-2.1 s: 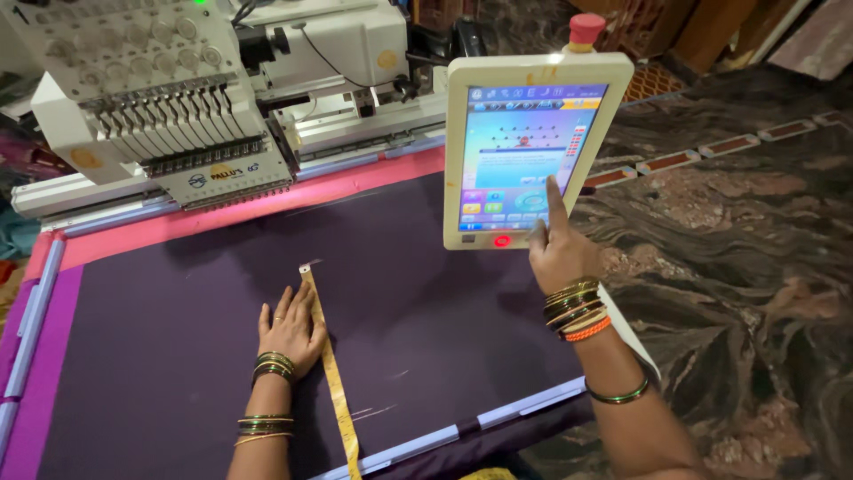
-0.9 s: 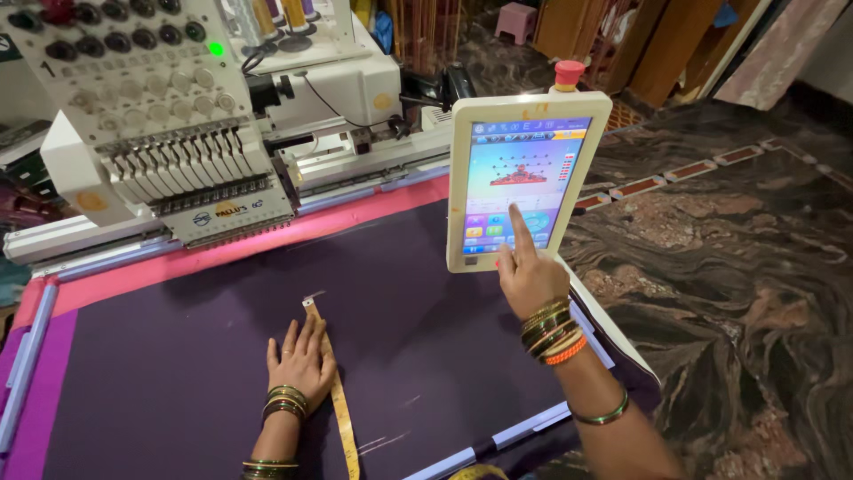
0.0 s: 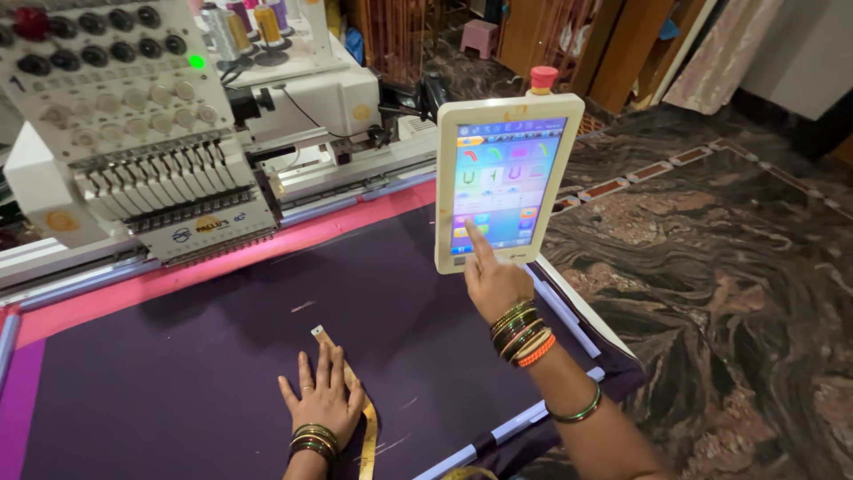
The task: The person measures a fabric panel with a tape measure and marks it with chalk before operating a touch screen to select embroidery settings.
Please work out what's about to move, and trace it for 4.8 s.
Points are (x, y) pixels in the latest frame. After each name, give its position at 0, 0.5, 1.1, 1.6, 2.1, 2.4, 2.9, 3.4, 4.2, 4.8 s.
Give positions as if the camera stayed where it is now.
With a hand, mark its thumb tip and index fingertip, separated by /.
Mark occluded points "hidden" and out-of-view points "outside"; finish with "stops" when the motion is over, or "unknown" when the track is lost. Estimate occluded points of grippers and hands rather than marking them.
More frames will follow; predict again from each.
yellow tape measure: (365, 401) (364, 394) (357, 385) (359, 386) (380, 391) (382, 390) (393, 407) (382, 399) (377, 380) (472, 358)
left hand: (355, 384)/(336, 349) (365, 382)/(334, 346) (369, 381)/(335, 346) (372, 382)/(336, 348) (382, 376)/(340, 351) (385, 375)/(342, 350) (383, 382)/(347, 356) (379, 377)/(362, 354) (384, 386)/(365, 357) (475, 351)/(474, 341)
right hand: (471, 259)/(470, 219) (483, 236)/(489, 191) (486, 243)/(492, 198) (492, 240)/(515, 191) (493, 252)/(499, 206) (496, 253)/(500, 209) (490, 248)/(491, 199) (478, 251)/(479, 208) (473, 246)/(483, 199) (485, 249)/(493, 201)

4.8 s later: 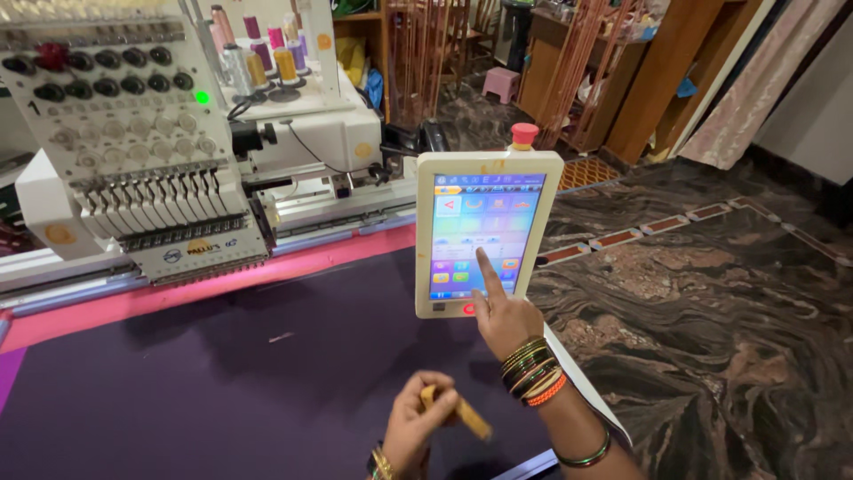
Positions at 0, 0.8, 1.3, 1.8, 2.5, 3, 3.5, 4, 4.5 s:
yellow tape measure: (453, 407) (454, 425) (460, 425) (458, 430) (458, 426) (456, 433) (459, 428) (457, 433) (457, 442)
right hand: (474, 294)/(484, 247) (468, 290)/(472, 245) (465, 289)/(474, 243) (464, 289)/(474, 241) (464, 293)/(472, 248) (462, 299)/(474, 253) (460, 292)/(473, 245) (462, 294)/(474, 246) (483, 287)/(507, 241)

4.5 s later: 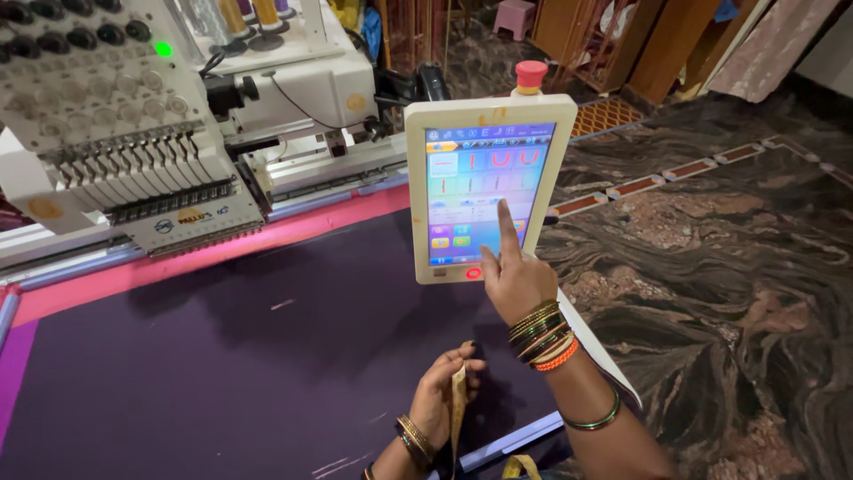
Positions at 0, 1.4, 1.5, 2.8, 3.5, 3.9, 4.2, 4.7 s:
left hand: (459, 359)/(471, 347) (464, 363)/(466, 347) (463, 364)/(465, 349) (434, 340)/(443, 334) (441, 342)/(450, 340) (442, 344)/(453, 340) (442, 345)/(454, 340) (445, 348)/(432, 335)
right hand: (483, 251)/(509, 200) (477, 275)/(476, 237) (473, 277)/(474, 243) (447, 263)/(459, 227) (473, 264)/(496, 229) (438, 275)/(444, 237) (446, 278)/(458, 241) (448, 275)/(453, 236)

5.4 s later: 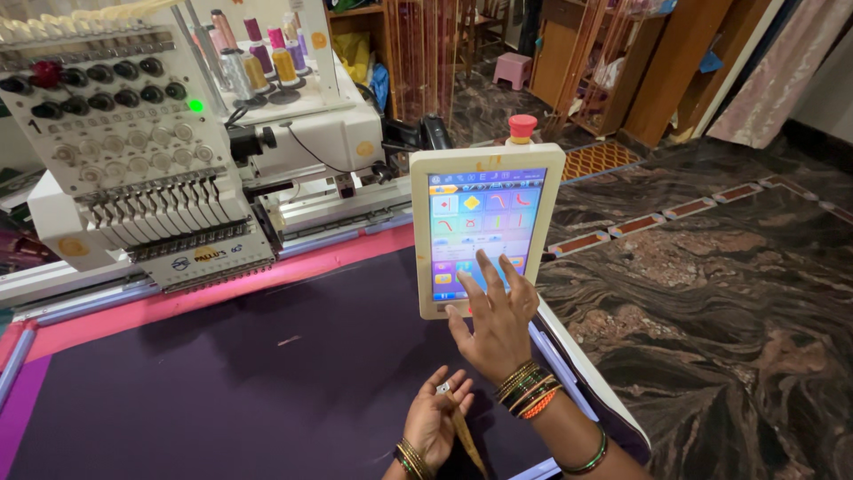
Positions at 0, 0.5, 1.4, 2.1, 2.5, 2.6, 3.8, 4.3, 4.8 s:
left hand: (453, 402)/(447, 367) (445, 386)/(446, 372) (448, 386)/(455, 372) (456, 392)/(455, 374) (455, 391)/(456, 374) (455, 394)/(456, 375) (453, 391)/(457, 375) (454, 389)/(458, 373) (435, 381)/(439, 367)

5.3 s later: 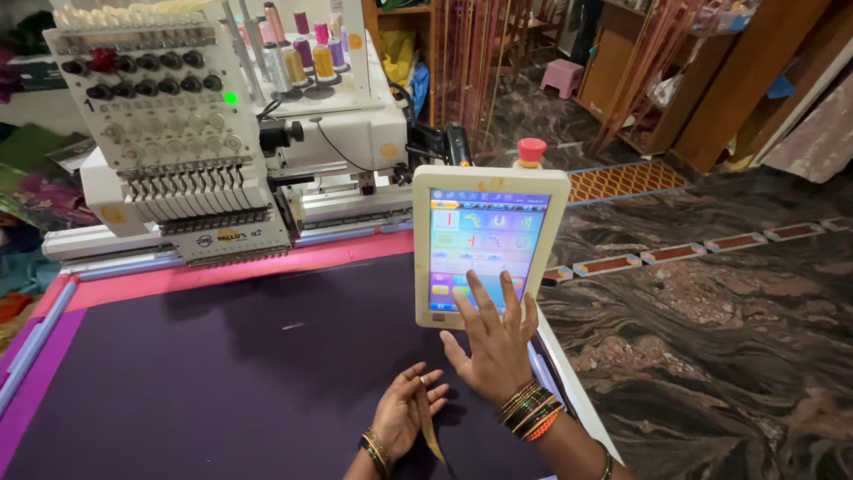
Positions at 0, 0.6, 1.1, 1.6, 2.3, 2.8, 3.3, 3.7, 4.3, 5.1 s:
yellow tape measure: (428, 425) (435, 428) (433, 433) (433, 447) (434, 436) (434, 451) stops
left hand: (417, 376)/(424, 363) (423, 375)/(427, 362) (425, 375)/(430, 361) (429, 382)/(435, 371) (433, 385)/(436, 370) stops
right hand: (445, 334)/(456, 290) (457, 336)/(462, 291) (453, 331)/(464, 287) (465, 336)/(474, 291) (462, 312)/(477, 269) (513, 296)/(515, 270) (450, 360)/(452, 339) (466, 344)/(474, 321) (498, 304)/(510, 253) (469, 358)/(463, 339)

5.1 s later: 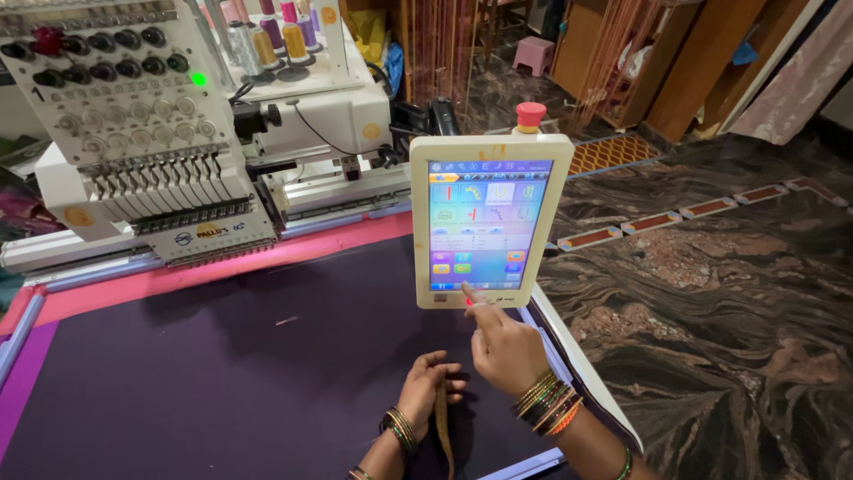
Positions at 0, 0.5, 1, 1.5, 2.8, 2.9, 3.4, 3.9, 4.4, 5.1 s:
right hand: (479, 331)/(472, 312) (479, 332)/(474, 315) (479, 331)/(478, 313) (492, 327)/(492, 310) (485, 322)/(480, 294) (483, 321)/(479, 291) (481, 315)/(475, 281) (481, 318)/(475, 285) (492, 266)/(482, 237) (469, 350)/(462, 341)

